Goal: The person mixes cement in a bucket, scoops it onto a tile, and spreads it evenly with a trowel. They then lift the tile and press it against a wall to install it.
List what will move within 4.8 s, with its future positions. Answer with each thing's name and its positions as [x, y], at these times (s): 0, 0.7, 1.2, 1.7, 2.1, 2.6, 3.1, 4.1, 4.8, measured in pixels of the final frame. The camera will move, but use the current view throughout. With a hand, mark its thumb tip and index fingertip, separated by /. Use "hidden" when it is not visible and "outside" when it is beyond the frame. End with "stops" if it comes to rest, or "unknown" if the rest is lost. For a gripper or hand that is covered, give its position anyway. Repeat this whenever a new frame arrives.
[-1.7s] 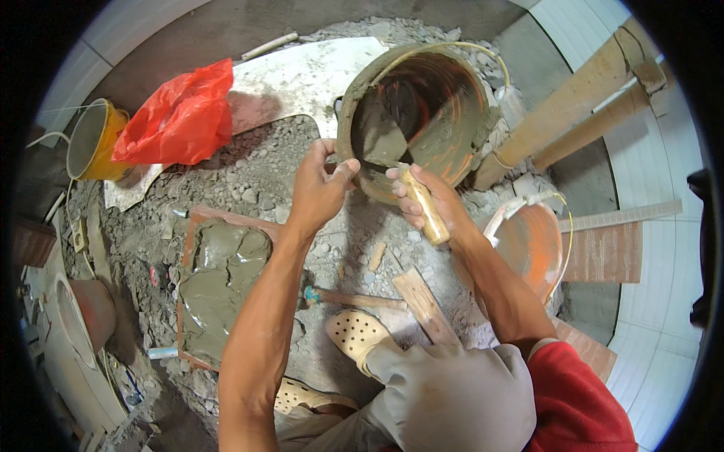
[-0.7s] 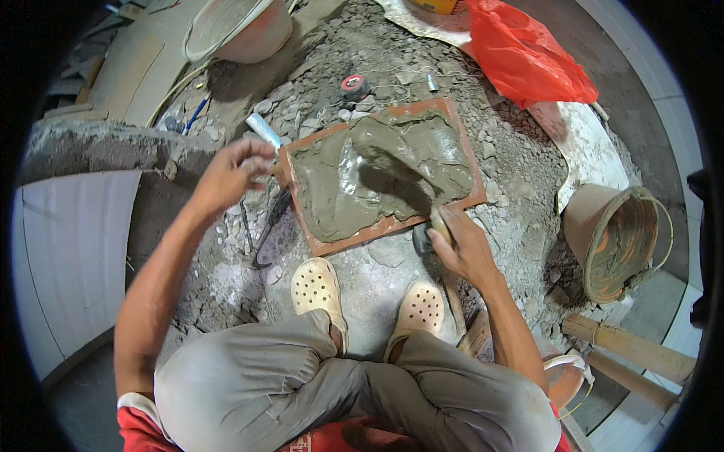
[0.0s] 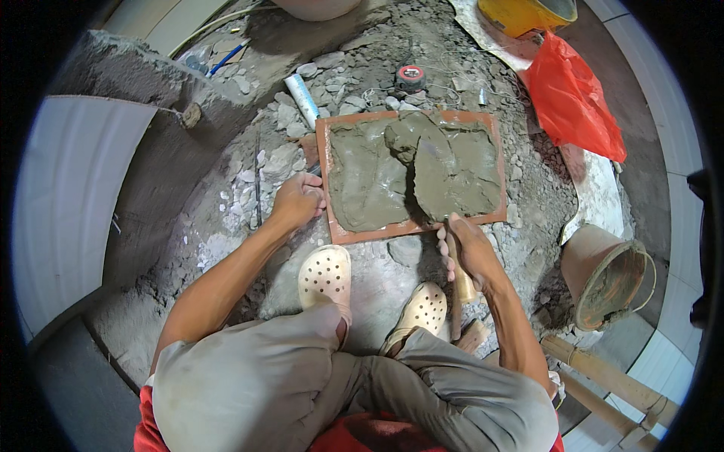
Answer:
wooden-handled trowel: [439, 203] [406, 176] [398, 172] [415, 184] [460, 181] [496, 179] [515, 202] [433, 206] [521, 248]
right hand: [452, 217]/[442, 236] [412, 189]/[424, 198] [408, 176]/[425, 198] [429, 199]/[442, 206] [472, 204]/[478, 205] [501, 195]/[508, 205] [531, 208]/[527, 232] [450, 215]/[462, 217] [539, 274]/[543, 282]

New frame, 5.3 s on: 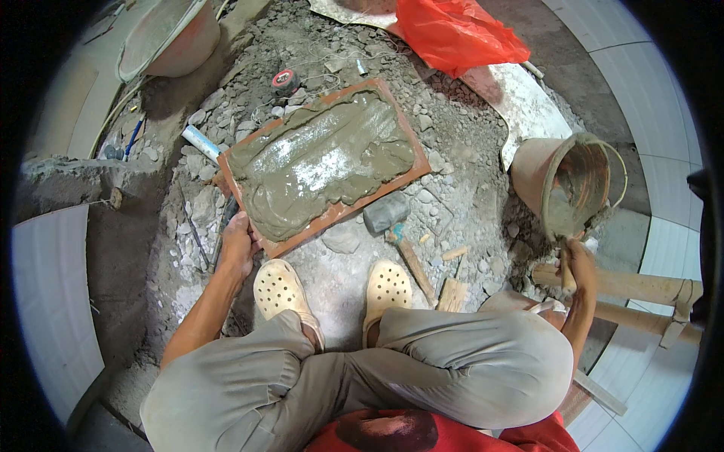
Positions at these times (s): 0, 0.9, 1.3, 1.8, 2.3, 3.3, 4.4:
wooden-handled trowel: [563, 246] [553, 225] hidden hidden hidden hidden hidden
white wall tile with terracotta back: [324, 165] [308, 150] [82, 132] hidden hidden hidden hidden
left hand: [244, 214]/[257, 217] [202, 209]/[217, 210] unknown
right hand: [573, 233]/[568, 241] [434, 125]/[422, 122] [637, 63]/[586, 10] unknown

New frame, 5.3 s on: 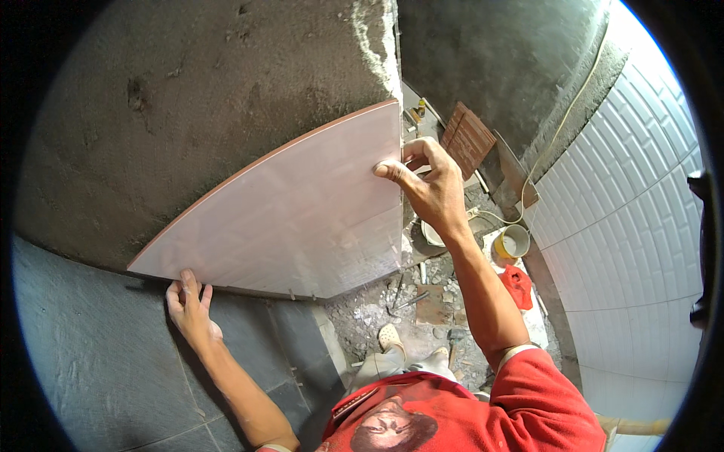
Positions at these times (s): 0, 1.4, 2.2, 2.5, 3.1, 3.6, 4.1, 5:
white wall tile with terracotta back: [296, 198] [294, 201] [274, 210] [271, 209] [272, 207] [296, 201] [296, 200] [277, 204]
left hand: [183, 270]/[184, 275] [183, 269]/[184, 274] [224, 283]/[222, 280] [224, 282]/[221, 280] [220, 281]/[224, 279] [214, 280]/[224, 282] stops
right hand: [373, 172]/[403, 161] [378, 170]/[398, 164] [393, 149]/[414, 158] [394, 147]/[416, 159] [399, 148]/[413, 159] [391, 147]/[405, 152] [386, 147]/[405, 154] [379, 152]/[406, 142]

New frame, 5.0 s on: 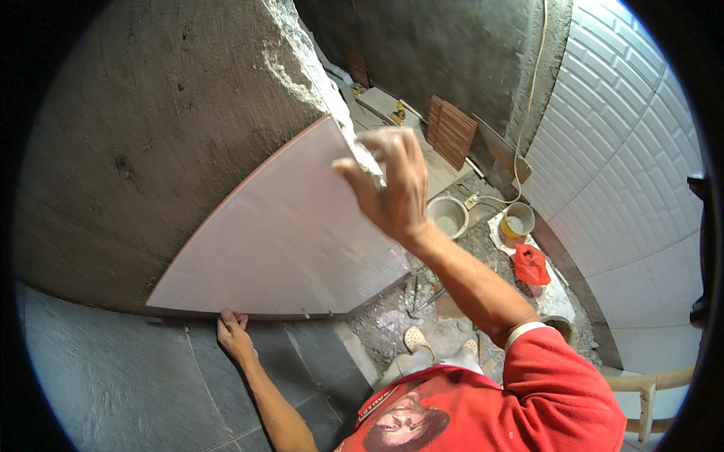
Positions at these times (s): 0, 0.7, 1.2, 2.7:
white wall tile with terracotta back: [271, 232] [259, 222] [270, 214] [271, 223]
left hand: [222, 311]/[235, 311] [226, 317]/[224, 310] [223, 317]/[222, 310] [245, 310]/[244, 309]
right hand: [326, 167]/[349, 151] [231, 291]/[255, 264] [229, 302]/[250, 274] [391, 197]/[396, 193]

